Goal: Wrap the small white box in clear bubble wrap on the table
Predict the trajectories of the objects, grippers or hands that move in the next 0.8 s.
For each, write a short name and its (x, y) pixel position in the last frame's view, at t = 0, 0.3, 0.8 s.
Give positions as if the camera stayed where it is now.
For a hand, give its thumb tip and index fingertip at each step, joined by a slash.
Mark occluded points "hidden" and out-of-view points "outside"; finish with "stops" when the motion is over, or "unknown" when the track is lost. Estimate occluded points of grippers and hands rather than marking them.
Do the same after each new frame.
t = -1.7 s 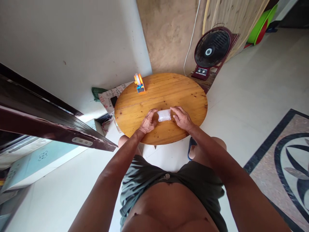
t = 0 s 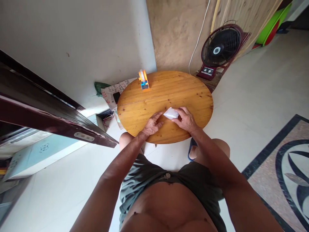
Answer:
right hand: (173, 118)/(173, 109) (178, 114)/(174, 108) (170, 113)/(174, 109)

